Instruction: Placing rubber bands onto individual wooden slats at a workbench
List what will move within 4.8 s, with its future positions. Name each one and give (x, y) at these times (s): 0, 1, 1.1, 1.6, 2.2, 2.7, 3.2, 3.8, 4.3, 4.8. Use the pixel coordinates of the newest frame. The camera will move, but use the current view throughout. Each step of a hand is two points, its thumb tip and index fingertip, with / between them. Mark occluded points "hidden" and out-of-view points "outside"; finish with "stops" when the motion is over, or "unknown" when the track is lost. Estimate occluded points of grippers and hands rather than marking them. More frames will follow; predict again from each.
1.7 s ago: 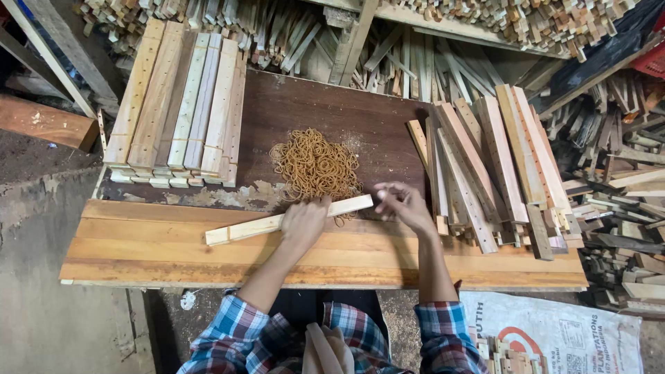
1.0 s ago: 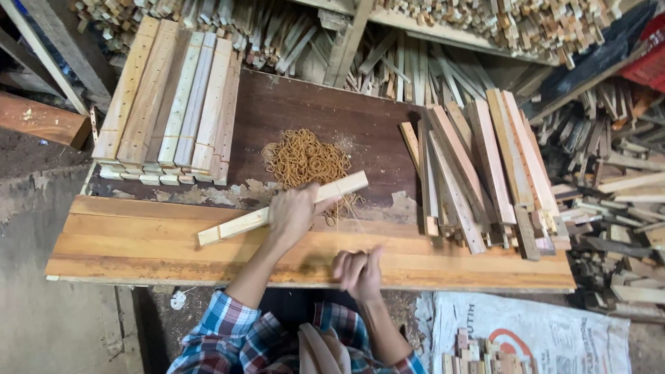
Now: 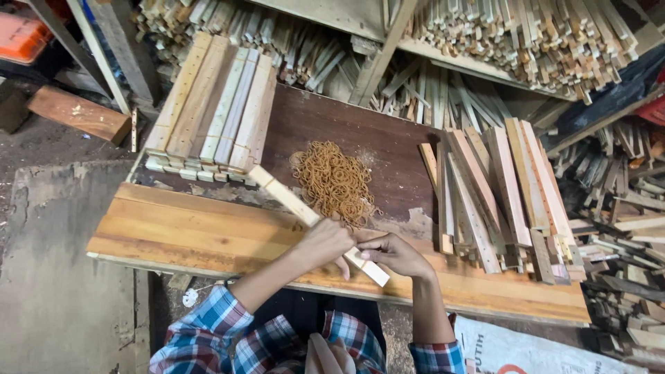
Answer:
pale cream wooden slat bundle: (319, 225) (226, 91) (226, 87) (223, 87) (215, 91) stops
pink and grey-white wooden slat bundle: (445, 197) (445, 197) (445, 197) (445, 197) (445, 192) (439, 187) (433, 186) (419, 181) stops
left hand: (342, 279)/(338, 248) (200, 88)/(204, 88) (200, 88)/(214, 99) (216, 103)/(207, 92) (420, 222)/(424, 214) (430, 218)/(430, 214) (422, 217)/(422, 212) (411, 215)/(400, 204) (425, 205)/(415, 204) (421, 209)/(413, 206)
right hand: (357, 255)/(349, 248) (212, 128)/(213, 123) (210, 131)/(215, 115) (222, 141)/(239, 104) (434, 231)/(446, 222) (422, 234)/(443, 235) (424, 213)/(434, 209) (412, 223)/(421, 224) (477, 199)/(479, 190) (441, 203)/(447, 199)

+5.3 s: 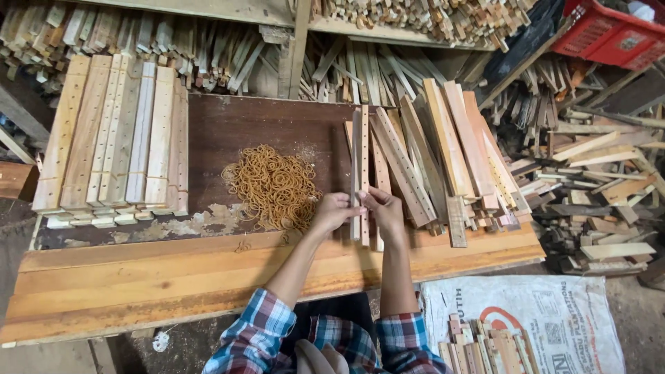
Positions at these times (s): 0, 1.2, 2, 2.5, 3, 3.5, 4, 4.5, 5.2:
pink and grey-white wooden slat bundle: (361, 175) (245, 240) (241, 241) (235, 243) (237, 241) (237, 240) (236, 238) (240, 244) (278, 186)
tan rubber band: hidden hidden hidden (290, 176) (318, 195) (306, 212) (309, 216) (313, 224) (263, 111)
left hand: (364, 209)/(350, 197) (306, 242)/(303, 217) (293, 242)/(286, 229) (292, 239)/(284, 228) (289, 237)/(283, 226) (289, 234)/(284, 218) (287, 226)/(283, 212) (296, 237)/(297, 225) (290, 182)/(288, 177)
right hand: (359, 193)/(363, 187) (331, 212)/(328, 206) (334, 199)/(324, 202) (288, 179)/(286, 175) (324, 177)/(320, 177) (310, 221)/(307, 208) (339, 223)/(328, 208) (312, 217)/(310, 215) (305, 242)/(306, 245)

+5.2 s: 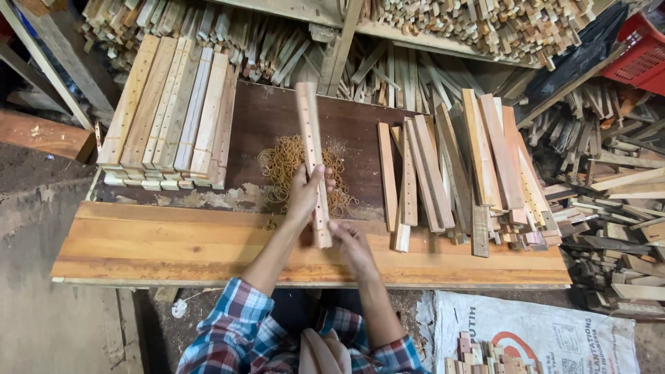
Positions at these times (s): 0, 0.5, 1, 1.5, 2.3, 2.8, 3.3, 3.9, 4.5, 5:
pink and grey-white wooden slat bundle: (314, 164) (278, 207) (266, 216) (266, 213) (276, 213) (271, 202) (278, 215) (279, 187) (201, 94) (197, 99)
tan rubber band: (306, 98) (216, 227) (206, 228) (203, 227) (211, 228) (207, 226) (213, 226) (218, 140) hidden hidden
tan rubber band: hidden hidden hidden (328, 155) (357, 193) (328, 213) (337, 202) (327, 229) hidden hidden
left hand: (322, 167)/(320, 163) (282, 218)/(281, 210) (311, 218)/(304, 208) (306, 214)/(301, 204) (316, 213)/(312, 206) (314, 201)/(308, 188) (322, 220)/(315, 208) (310, 231)/(310, 203) (180, 120)/(197, 114) (185, 120)/(184, 107)
right hand: (329, 225)/(329, 229) (351, 182)/(349, 177) (329, 163)/(325, 159) (328, 163)/(327, 157) (359, 195)/(356, 177) (373, 243)/(339, 271) (343, 188)/(339, 192) (322, 229)/(312, 211) (176, 138)/(182, 128) (183, 150)/(192, 111)

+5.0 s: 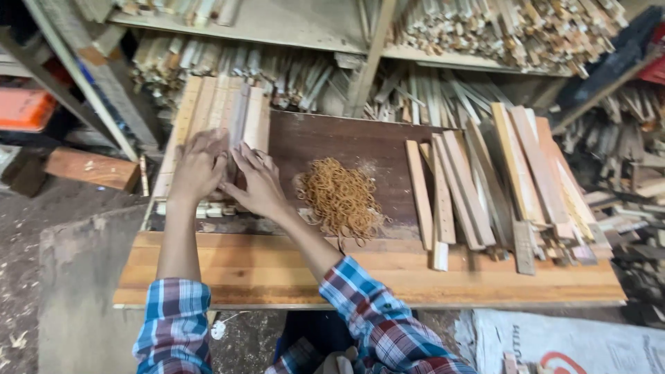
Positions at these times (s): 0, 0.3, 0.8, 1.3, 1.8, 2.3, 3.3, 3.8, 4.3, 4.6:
light tan drilled slat bundle: (431, 193) (431, 193) (429, 197) (427, 196) (425, 202) (388, 234) (310, 248) (311, 251) (313, 253) (312, 244)
tan rubber band: hidden hidden hidden hidden hidden hidden hidden hidden (349, 183) (387, 214)
left hand: (226, 157)/(224, 144) (351, 201)/(355, 190) (420, 227)/(413, 218) (429, 231)/(425, 221) (430, 227)/(426, 225) (351, 278)/(347, 269) (360, 256)/(358, 243) (360, 258)/(355, 240) (361, 258)/(355, 248) (361, 250)/(354, 231)
right hand: (226, 186)/(233, 148) (364, 216)/(375, 204) (440, 241)/(446, 234) (428, 247)/(442, 232) (422, 239)/(426, 230) (445, 211)/(426, 204) (389, 232)/(382, 227) (387, 214)/(379, 224) (349, 186)/(347, 181) (387, 214)/(384, 208)

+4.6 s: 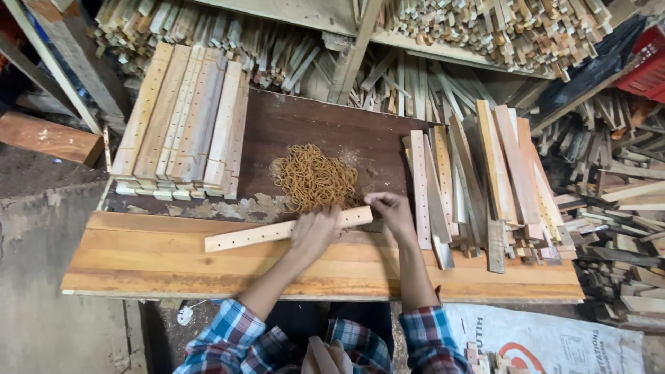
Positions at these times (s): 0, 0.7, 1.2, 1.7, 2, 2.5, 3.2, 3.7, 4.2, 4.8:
light tan drilled slat bundle: (289, 230) (299, 224) (299, 219) (305, 232) (303, 231) (337, 178) (302, 219) (287, 226) stops
tan rubber band: (367, 203) (362, 217) (356, 224) (366, 223) (365, 237) (357, 246) (247, 232) (232, 233) stops
tan rubber band: hidden hidden hidden hidden hidden hidden hidden hidden (343, 161) (369, 208)
left hand: (339, 237)/(333, 218) (346, 228)/(342, 216) (346, 224)/(342, 210) (352, 237)/(351, 226) (347, 245)/(347, 239) (344, 190)/(346, 180) (316, 234)/(308, 229) (330, 231)/(325, 217) (328, 231)/(324, 218) (332, 236)/(327, 223)
right hand: (367, 202)/(364, 197) (379, 219)/(382, 214) (342, 258)/(345, 263) (376, 216)/(373, 220) (367, 247)/(362, 231) (364, 246)/(355, 245) (382, 199)/(377, 191) (341, 175)/(339, 170) (341, 166)/(340, 161) (366, 215)/(371, 201)

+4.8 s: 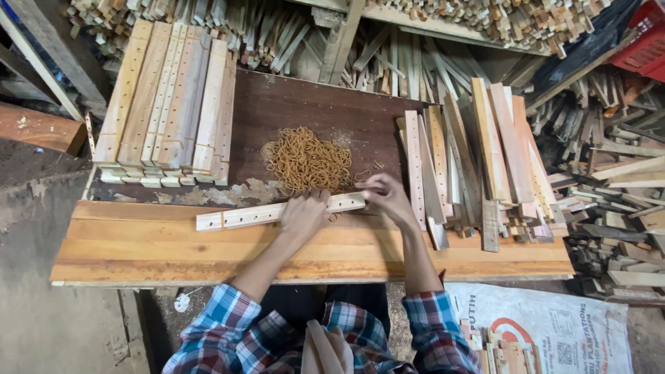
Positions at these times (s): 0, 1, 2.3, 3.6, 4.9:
light tan drilled slat bundle: (281, 212) (281, 216) (206, 95) stops
pink and yellow drilled slat pair: (415, 169) (415, 169) (415, 169) (414, 152) (403, 173)
tan rubber band: (363, 191) (347, 213) hidden hidden hidden
left hand: (326, 220)/(321, 207) (327, 224)/(330, 214) (188, 124)/(199, 110) (408, 197)/(404, 190) (402, 202)/(395, 200)
right hand: (360, 198)/(365, 184) (347, 214)/(346, 203) (184, 138)/(203, 118) (404, 202)/(413, 195) (410, 219)/(433, 215)

